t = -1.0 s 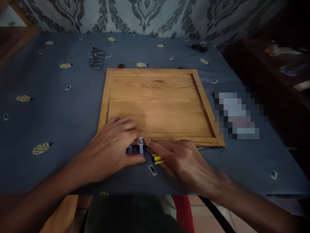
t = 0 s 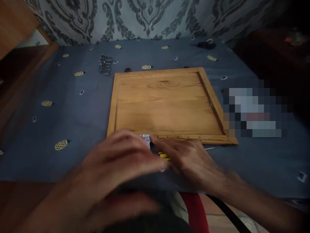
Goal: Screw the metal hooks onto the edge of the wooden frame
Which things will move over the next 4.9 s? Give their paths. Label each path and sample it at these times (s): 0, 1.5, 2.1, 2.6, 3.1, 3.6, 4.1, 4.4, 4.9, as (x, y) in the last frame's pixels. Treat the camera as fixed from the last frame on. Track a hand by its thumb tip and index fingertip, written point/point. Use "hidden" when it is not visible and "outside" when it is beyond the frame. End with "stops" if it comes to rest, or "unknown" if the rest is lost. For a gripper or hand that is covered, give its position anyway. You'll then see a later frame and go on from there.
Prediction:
yellow and black screwdriver: (165, 157) (165, 157) (165, 157) (165, 157) (262, 96) (195, 117) (187, 122) (184, 123) (178, 123)
left hand: (148, 178)/(152, 147) (145, 160)/(139, 129) (150, 157)/(144, 138) (151, 154)/(145, 141) (151, 154)/(144, 141) (152, 155)/(147, 141) (153, 154)/(147, 141) stops
right hand: (172, 146)/(150, 139) (168, 145)/(150, 142) (165, 146)/(149, 139) (167, 147)/(149, 140) (272, 81)/(208, 90) (212, 112)/(188, 111) (186, 119)/(179, 124) (186, 123)/(176, 123) (166, 134)/(161, 122)

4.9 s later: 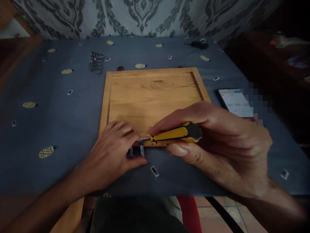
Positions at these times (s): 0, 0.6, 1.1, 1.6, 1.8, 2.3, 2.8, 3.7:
yellow and black screwdriver: (172, 135) (167, 138) (171, 138) (179, 135) (196, 128) (183, 132) (186, 128) (192, 122)
right hand: (160, 145)/(153, 132) (153, 152)/(145, 143) (153, 152)/(147, 146) (164, 138)/(164, 132) (194, 132)/(177, 120) (174, 138)/(163, 126) unknown

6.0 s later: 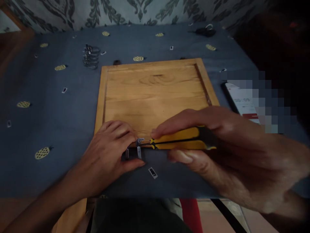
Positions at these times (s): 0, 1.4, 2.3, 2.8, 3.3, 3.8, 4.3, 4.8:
yellow and black screwdriver: (178, 140) hidden (166, 150) (167, 149) (170, 149) hidden (191, 135) (183, 132)

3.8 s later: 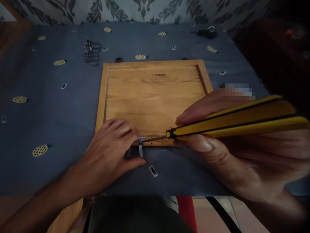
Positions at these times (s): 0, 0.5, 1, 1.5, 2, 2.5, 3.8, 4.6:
yellow and black screwdriver: hidden (199, 134) (190, 131) (180, 134) (243, 180) outside outside (183, 124)
left hand: (144, 156)/(140, 146) (145, 157)/(140, 145) (144, 157)/(141, 144) (142, 156)/(138, 144) (141, 150)/(134, 140) (139, 145)/(132, 138) (140, 147)/(132, 138) (145, 153)/(134, 143)
right hand: (174, 129)/(184, 131) (168, 140)/(175, 141) (166, 138)/(168, 133) (167, 135)/(168, 135) (210, 193)/(207, 172) outside unknown

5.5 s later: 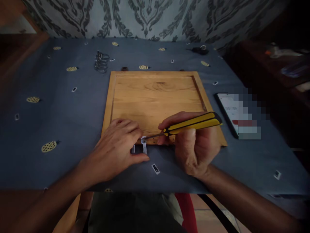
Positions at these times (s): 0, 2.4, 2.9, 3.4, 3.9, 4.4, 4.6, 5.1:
yellow and black screwdriver: (185, 126) hidden (181, 144) (200, 140) (182, 132) (174, 133) (172, 136) (194, 120)

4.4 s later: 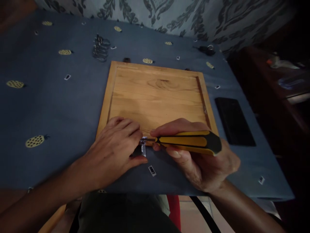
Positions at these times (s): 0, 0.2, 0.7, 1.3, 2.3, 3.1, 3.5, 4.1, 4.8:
yellow and black screwdriver: (183, 142) (180, 144) (208, 130) (182, 131) (190, 136) (178, 139) (177, 129) (175, 131) (179, 136)
right hand: (161, 146)/(153, 134) (161, 149)/(153, 137) (179, 135)/(175, 125) (167, 134)/(162, 134) (173, 140)/(166, 133) (150, 145)/(157, 143) (154, 137)/(154, 137) (152, 136)/(157, 139) (159, 144)/(159, 130)

